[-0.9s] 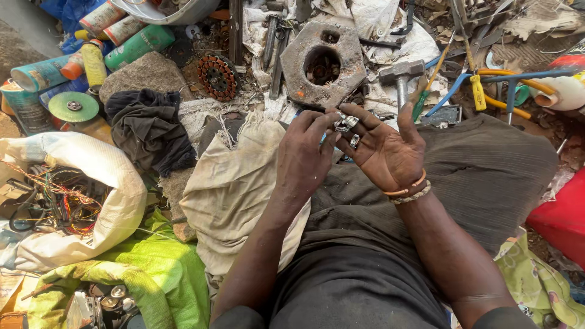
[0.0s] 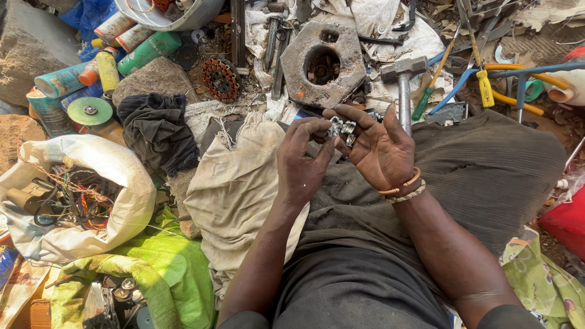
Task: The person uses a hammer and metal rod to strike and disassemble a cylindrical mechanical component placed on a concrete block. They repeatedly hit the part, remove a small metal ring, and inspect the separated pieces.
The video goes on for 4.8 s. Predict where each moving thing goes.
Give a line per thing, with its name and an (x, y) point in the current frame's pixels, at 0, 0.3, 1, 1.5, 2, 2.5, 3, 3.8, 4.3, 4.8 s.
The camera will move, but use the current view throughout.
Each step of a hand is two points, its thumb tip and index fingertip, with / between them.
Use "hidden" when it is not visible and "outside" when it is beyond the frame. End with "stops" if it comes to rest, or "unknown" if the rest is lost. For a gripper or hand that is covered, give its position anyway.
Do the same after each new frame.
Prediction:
bunch of small shiny metal pieces: (342, 130) (348, 131) (331, 65) hidden hidden hidden hidden hidden hidden hidden
black cylindrical mechanical component: hidden hidden (363, 121) (363, 121) (363, 121) (363, 121) (363, 121) (369, 128) (358, 116) (353, 101)
left hand: (339, 138)/(328, 122) (291, 139)/(274, 118) (239, 136)/(245, 132) (243, 132)/(250, 129) (240, 132)/(248, 132) (290, 229)/(293, 224) (314, 233)/(311, 219) (343, 141)/(343, 131) (354, 137)/(345, 89) (356, 109)/(341, 79)
right hand: (396, 105)/(338, 107) (381, 102)/(344, 108) (344, 22)/(332, 42) outside (395, 82)/(373, 92) (434, 99)/(423, 100) (375, 137)/(369, 112) (379, 145)/(376, 115) (365, 130)/(355, 94) (371, 120)/(380, 112)

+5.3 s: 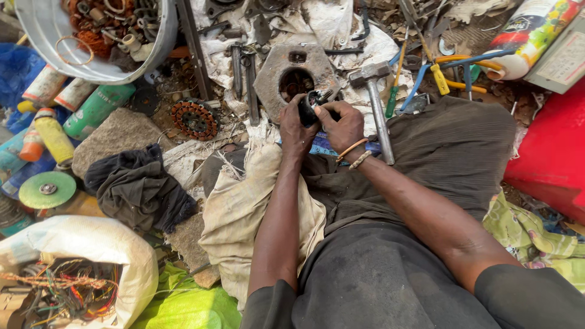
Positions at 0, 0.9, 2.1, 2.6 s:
left hand: (319, 115)/(304, 95) (322, 116)/(304, 94) (324, 119)/(308, 96) (323, 127)/(308, 99)
right hand: (317, 109)/(322, 108) (320, 107)/(326, 105) (340, 92)/(341, 91) (326, 100)/(327, 95)

